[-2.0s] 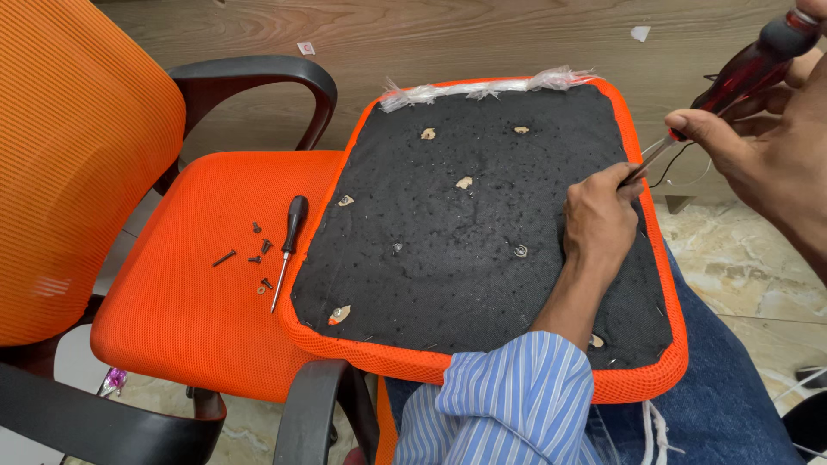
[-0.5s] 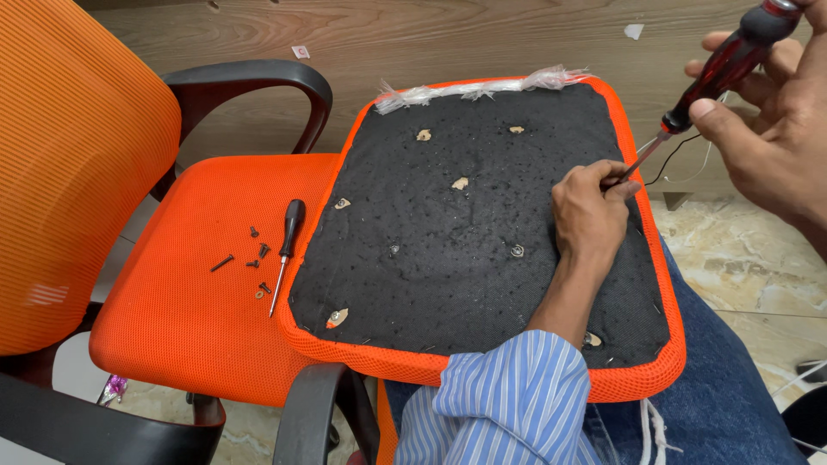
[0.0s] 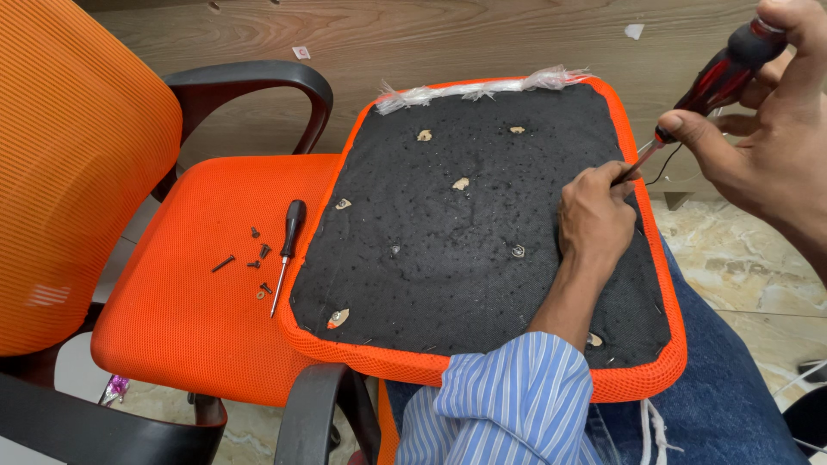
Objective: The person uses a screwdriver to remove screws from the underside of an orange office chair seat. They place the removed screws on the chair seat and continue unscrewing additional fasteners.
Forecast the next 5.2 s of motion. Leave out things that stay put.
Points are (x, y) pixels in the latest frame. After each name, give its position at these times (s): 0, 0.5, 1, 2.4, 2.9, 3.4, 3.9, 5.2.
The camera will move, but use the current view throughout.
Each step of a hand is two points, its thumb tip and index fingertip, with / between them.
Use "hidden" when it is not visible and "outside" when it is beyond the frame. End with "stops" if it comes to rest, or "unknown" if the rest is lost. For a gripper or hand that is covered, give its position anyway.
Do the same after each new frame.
right hand: (672, 117)/(756, 22) (684, 110)/(745, 21) (686, 110)/(732, 58) (692, 110)/(741, 22) (679, 118)/(726, 77) (667, 114)/(732, 24) (700, 104)/(743, 35) (698, 97)/(734, 59)

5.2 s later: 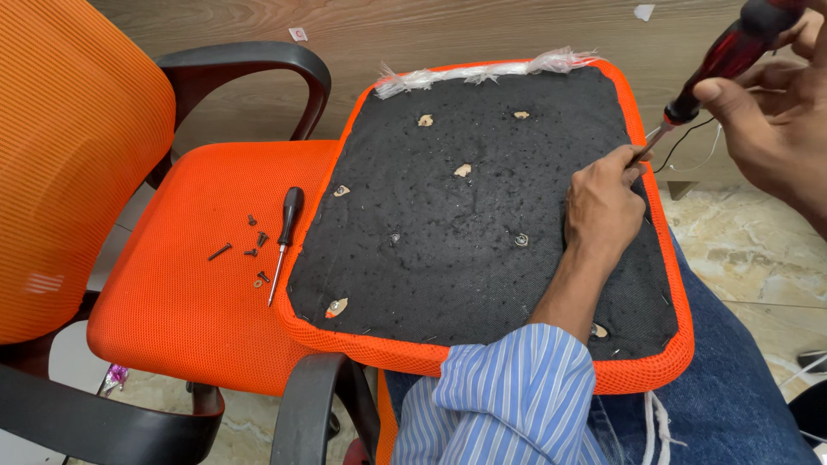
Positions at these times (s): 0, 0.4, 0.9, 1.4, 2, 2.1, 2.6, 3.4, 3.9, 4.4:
right hand: (710, 83)/(750, 43) (735, 72)/(761, 39) (707, 82)/(748, 51) (706, 92)/(733, 68) (714, 82)/outside (699, 87)/(765, 4) (714, 80)/(752, 40) (727, 73)/(778, 0) (713, 84)/(762, 44) (679, 97)/(751, 5)

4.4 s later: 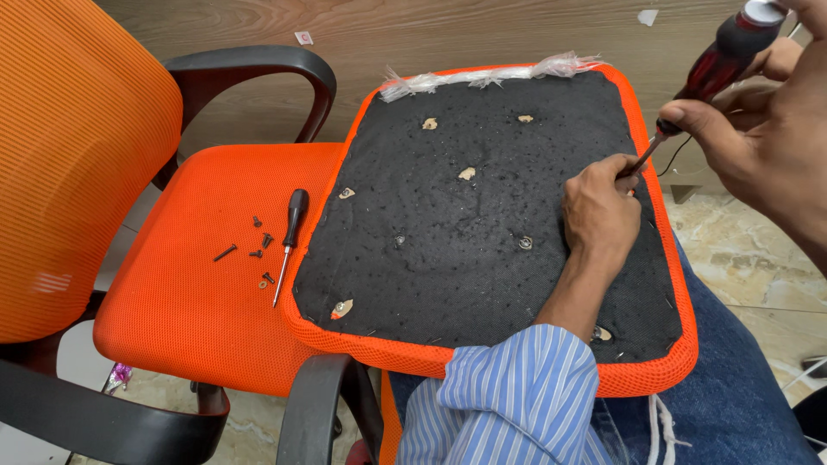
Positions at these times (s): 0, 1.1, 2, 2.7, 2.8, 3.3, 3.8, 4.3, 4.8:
large red and black screwdriver: (693, 96) (705, 85) (703, 87) (705, 83) (707, 87) (698, 90) (703, 85) (710, 87) (705, 105)
left hand: (624, 187)/(636, 161) (636, 176)/(640, 161) (636, 172)/(638, 162) (635, 177)/(639, 161) (643, 178)/(641, 163) (632, 181)/(636, 163) (635, 175)/(642, 163) (633, 183)/(634, 167) (638, 185)/(642, 168)
right hand: (680, 100)/(750, 11) (714, 94)/(748, 75) (707, 88)/(732, 58) (716, 88)/(747, 65) (710, 92)/(747, 68) (700, 93)/(735, 59) (713, 85)/(735, 61) (711, 93)/(748, 38) (674, 121)/(757, 39)

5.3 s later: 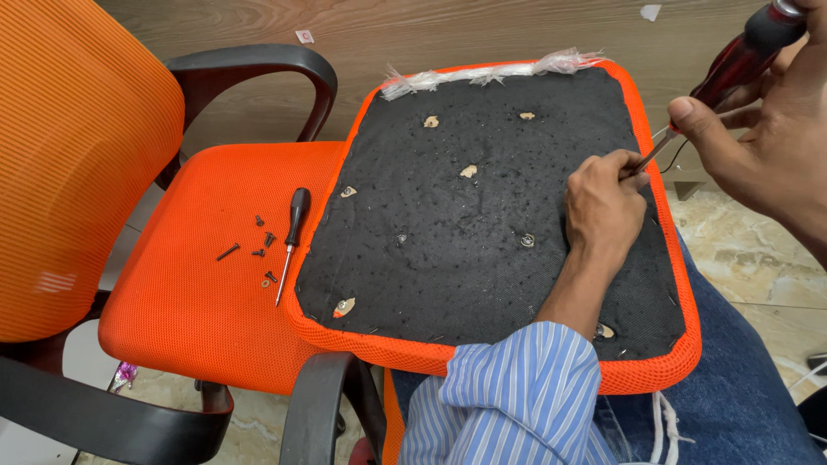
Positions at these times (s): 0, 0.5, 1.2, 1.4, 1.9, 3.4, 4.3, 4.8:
right hand: (687, 103)/(768, 18) (709, 102)/(765, 8) (713, 93)/(762, 8) (709, 81)/(758, 17) (755, 55)/(746, 39) (702, 87)/(747, 34) (725, 84)/(766, 9) (705, 87)/outside

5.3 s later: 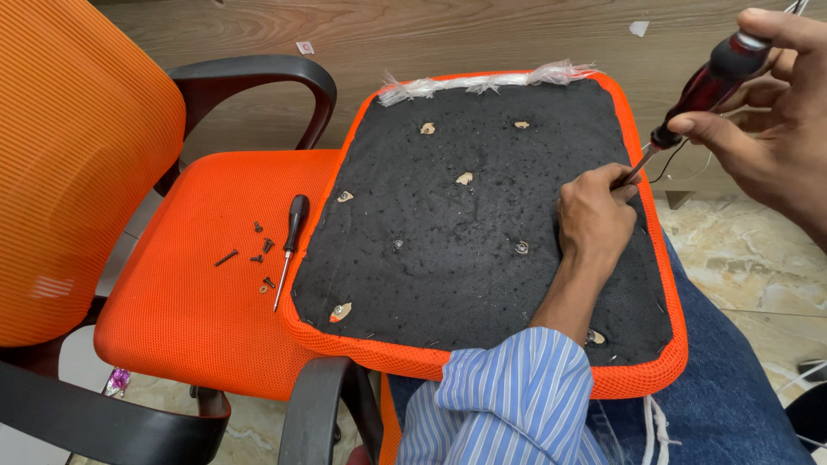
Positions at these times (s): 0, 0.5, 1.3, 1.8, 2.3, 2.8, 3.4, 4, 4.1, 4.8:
right hand: (686, 112)/(747, 22) (677, 124)/(734, 31) (674, 127)/(764, 28) (682, 122)/(749, 29) (690, 121)/(737, 26) (659, 126)/(741, 21) (663, 127)/(723, 45) (693, 113)/(741, 23) (677, 115)/(731, 23) (670, 124)/(729, 25)

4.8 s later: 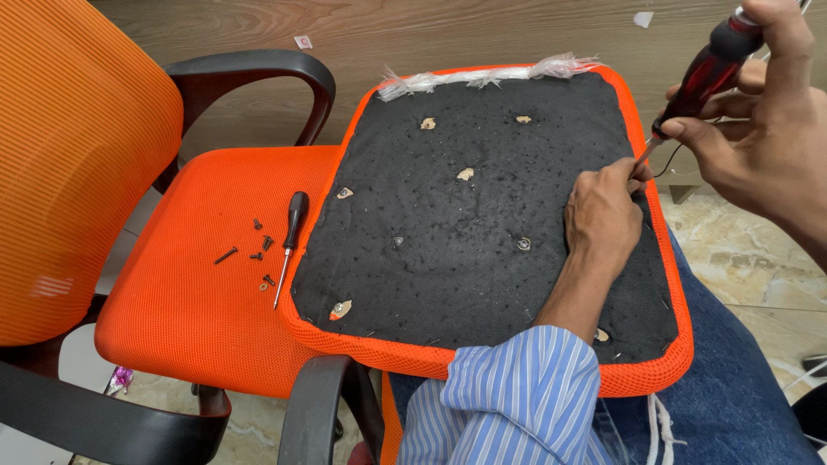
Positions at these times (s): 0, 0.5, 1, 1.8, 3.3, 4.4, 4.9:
large red and black screwdriver: (687, 99) (692, 94) (697, 94) (713, 93) (688, 100) (705, 100) (700, 87)
left hand: (624, 194)/(644, 175) (625, 191)/(643, 175) (634, 184)/(642, 176) (640, 183)/(636, 169) (626, 181)/(633, 171) (637, 184)/(638, 173) (637, 179)/(633, 168)
right hand: (675, 117)/(738, 13) (692, 109)/(739, 13) (693, 108)/(747, 16) (713, 103)/(771, 21) (691, 119)/(739, 22) (681, 118)/(771, 16) (690, 106)/outside

